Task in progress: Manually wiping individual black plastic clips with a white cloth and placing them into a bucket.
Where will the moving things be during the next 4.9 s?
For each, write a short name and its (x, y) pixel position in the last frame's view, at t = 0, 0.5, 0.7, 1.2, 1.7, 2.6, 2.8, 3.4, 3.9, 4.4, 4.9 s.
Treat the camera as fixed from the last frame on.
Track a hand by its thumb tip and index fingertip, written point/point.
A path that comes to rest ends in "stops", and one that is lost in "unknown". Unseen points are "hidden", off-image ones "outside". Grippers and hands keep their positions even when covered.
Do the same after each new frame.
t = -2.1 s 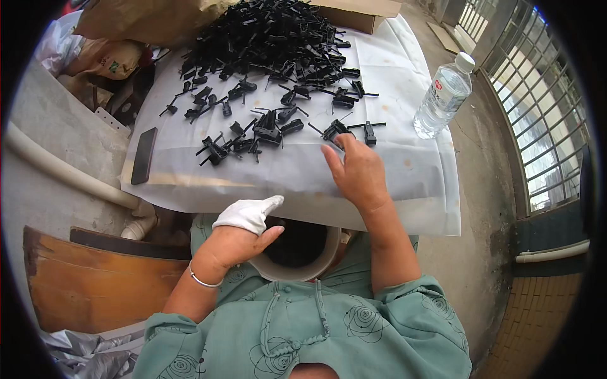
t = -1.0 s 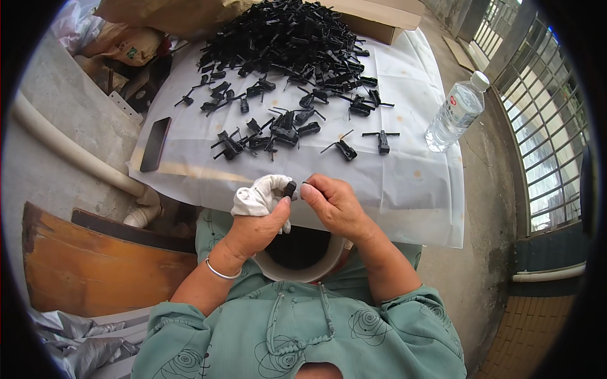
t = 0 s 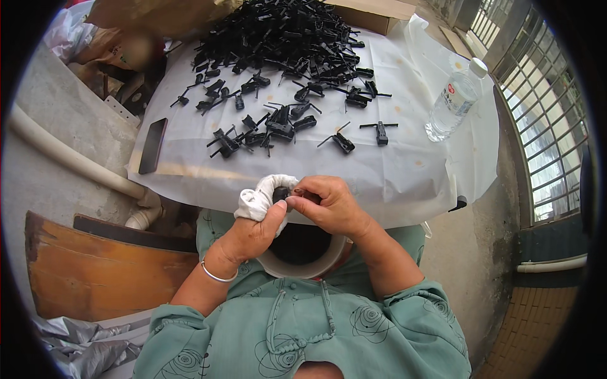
black plastic clip: (343, 143) (343, 143) (343, 143) (343, 143) (297, 190) (285, 189) (286, 187) (280, 192) (279, 193) (295, 211) hidden
black plastic clip: (381, 135) (381, 135) (381, 135) (381, 135) (381, 135) (381, 135) (381, 135) (381, 135) (381, 135) (381, 135) (291, 189)
left hand: (282, 202)/(290, 184) (281, 201)/(288, 184) (285, 207)/(294, 192) (281, 204)/(286, 186) (289, 197)/(296, 173) (285, 197)/(284, 177) (288, 199)/(285, 174) (284, 203)/(292, 181) (283, 205)/(290, 189) (292, 215)/(296, 195) (269, 180)/(283, 180)
right hand: (291, 201)/(294, 198) (290, 200)/(297, 200) (287, 201)/(296, 201) (284, 200)/(290, 205) (310, 196)/(310, 174) (289, 191)/(296, 202) (292, 190)/(294, 199) (291, 200)/(299, 199) (292, 192)/(299, 201) (312, 180)/(321, 181) (308, 189)/(299, 174)

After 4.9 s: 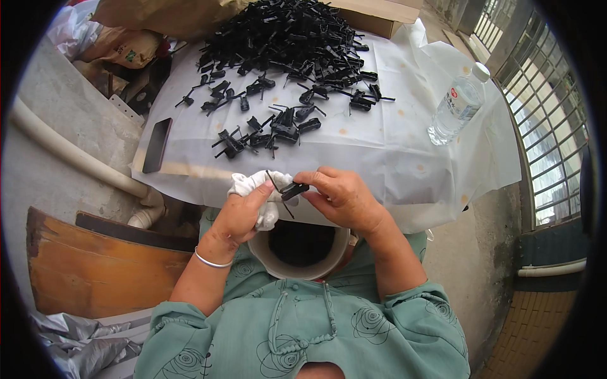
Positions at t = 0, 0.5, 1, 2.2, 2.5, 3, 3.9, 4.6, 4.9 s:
black plastic clip: (294, 190) (294, 198) (282, 192) (274, 196) (260, 201) hidden hidden hidden hidden
black plastic clip: (262, 141) (262, 141) (262, 141) (262, 141) (262, 141) (262, 141) (267, 162) (257, 162) (243, 163)
black plastic clip: (285, 134) (285, 134) (285, 134) (285, 134) (285, 134) (283, 126) (290, 145) (276, 164) (282, 156)
left hand: (273, 181)/(286, 181) (289, 204)/(291, 184) (283, 201)/(283, 179) (278, 206)/(280, 191) (263, 209)/(268, 194) (272, 234)/(275, 213) (266, 172)/(263, 150) (250, 159)/(254, 159) (231, 154)/(241, 158)
right hand: (311, 190)/(303, 175) (292, 191)/(301, 192) (286, 194)/(292, 204) (280, 201)/(286, 207) (265, 201)/(272, 207) (277, 147)/(281, 146) (296, 173)/(304, 177) (273, 176)/(270, 158) (286, 159)/(282, 141)

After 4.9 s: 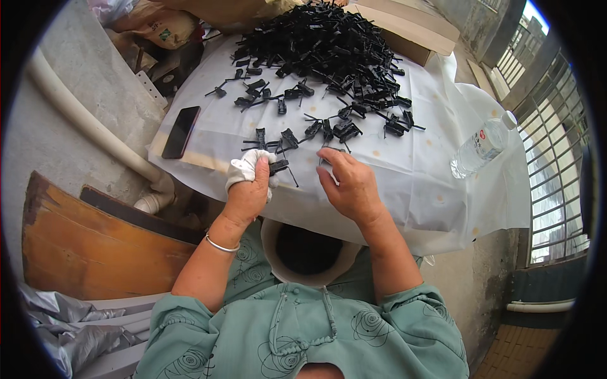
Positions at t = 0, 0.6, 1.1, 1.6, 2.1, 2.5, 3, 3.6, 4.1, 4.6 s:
black plastic clip: (278, 167) (291, 176) (305, 203) (296, 198) (277, 184) (289, 198) (296, 213) hidden hidden hidden
black plastic clip: (317, 167) (335, 154) (335, 154) (335, 154) (335, 154) (335, 154) (335, 154) (301, 195) (308, 205) (296, 197)
left hand: (266, 155)/(274, 161) (294, 194)/(282, 172) (298, 212)/(302, 184) (295, 205)/(297, 185) (286, 193)/(286, 173) (292, 206)/(300, 191) (297, 219)/(303, 200) (287, 179)/(297, 179) (301, 202)/(303, 191) (297, 203)/(298, 184)
right hand: (321, 170)/(321, 152) (298, 198)/(298, 207) (303, 198)/(313, 194) (299, 204)/(303, 212) (306, 209)/(306, 200) (304, 204)/(309, 208) (315, 190)/(321, 191) (313, 200)/(305, 183) (304, 192)/(314, 192) (299, 196)/(305, 206)

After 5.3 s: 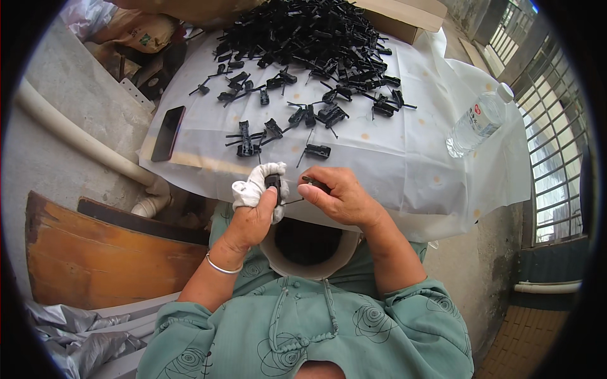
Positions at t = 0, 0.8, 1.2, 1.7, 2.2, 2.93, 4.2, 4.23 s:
black plastic clip: (273, 184) (280, 189) (284, 203) hidden hidden hidden hidden hidden
black plastic clip: (318, 152) (318, 152) (318, 152) (305, 181) (297, 181) (272, 174) hidden hidden
left hand: (275, 189)/(282, 170) (283, 198)/(290, 178) (283, 205)/(287, 188) (293, 194)/(297, 178) (292, 194)/(294, 176) (277, 182)/(277, 160) (246, 146)/(261, 135) (252, 144)/(266, 131)
right hand: (301, 194)/(301, 189) (291, 197)/(297, 201) (291, 199)/(300, 205) (306, 190)/(305, 171) (298, 183)/(306, 187) (300, 196)/(300, 190) (305, 177)/(319, 187) (305, 177)/(318, 185)

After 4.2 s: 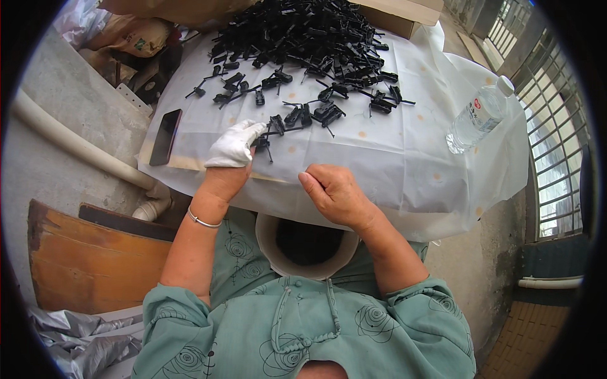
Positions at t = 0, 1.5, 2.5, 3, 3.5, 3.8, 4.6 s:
black plastic clip: hidden (286, 185) (282, 194) (262, 179) (273, 193) (277, 195) hidden
black plastic clip: (260, 143) (258, 143) (258, 143) (258, 143) (258, 143) (258, 143) (288, 149)
left hand: (249, 145)/(262, 132) (282, 189)/(280, 175) (285, 201)/(282, 179) (269, 186)/(270, 166) (281, 202)/(286, 186) (281, 203)/(285, 188) (285, 155)/(283, 147)
right hand: (302, 178)/(315, 186) (283, 214)/(283, 205) (286, 193)/(293, 203) (295, 202)/(297, 196) (288, 195)/(295, 196) (283, 198)/(289, 202) (306, 178)/(314, 167)

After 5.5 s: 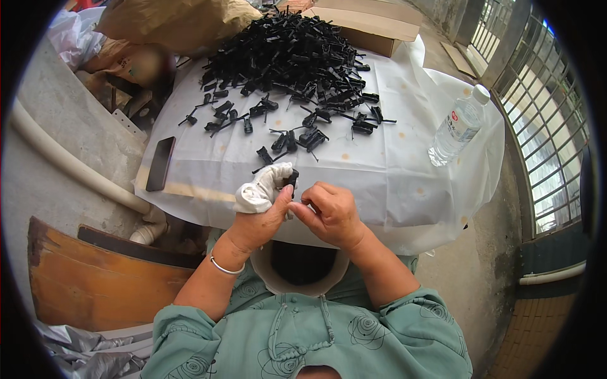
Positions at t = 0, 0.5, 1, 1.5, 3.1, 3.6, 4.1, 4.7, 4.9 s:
black plastic clip: (290, 179) (286, 196) (260, 189) (268, 212) hidden hidden hidden hidden hidden
black plastic clip: (231, 160) (231, 160) (231, 160) (231, 160) (267, 194) (273, 205) (254, 194) (271, 210) (271, 213)
left hand: (290, 189)/(289, 171) (289, 205)/(289, 186) (265, 198)/(264, 182) (274, 221)/(282, 202) (271, 202)/(268, 188) (276, 213)/(276, 195) (256, 199)/(258, 185) (277, 220)/(282, 204) (276, 221)/(280, 206)
right hand: (291, 204)/(308, 201) (292, 197)/(299, 207) (285, 207)/(288, 207) (279, 215)/(286, 211) (279, 211)/(283, 208) (278, 208)/(286, 217) (285, 217)/(284, 212) (281, 210)/(287, 214) (279, 217)/(288, 222)

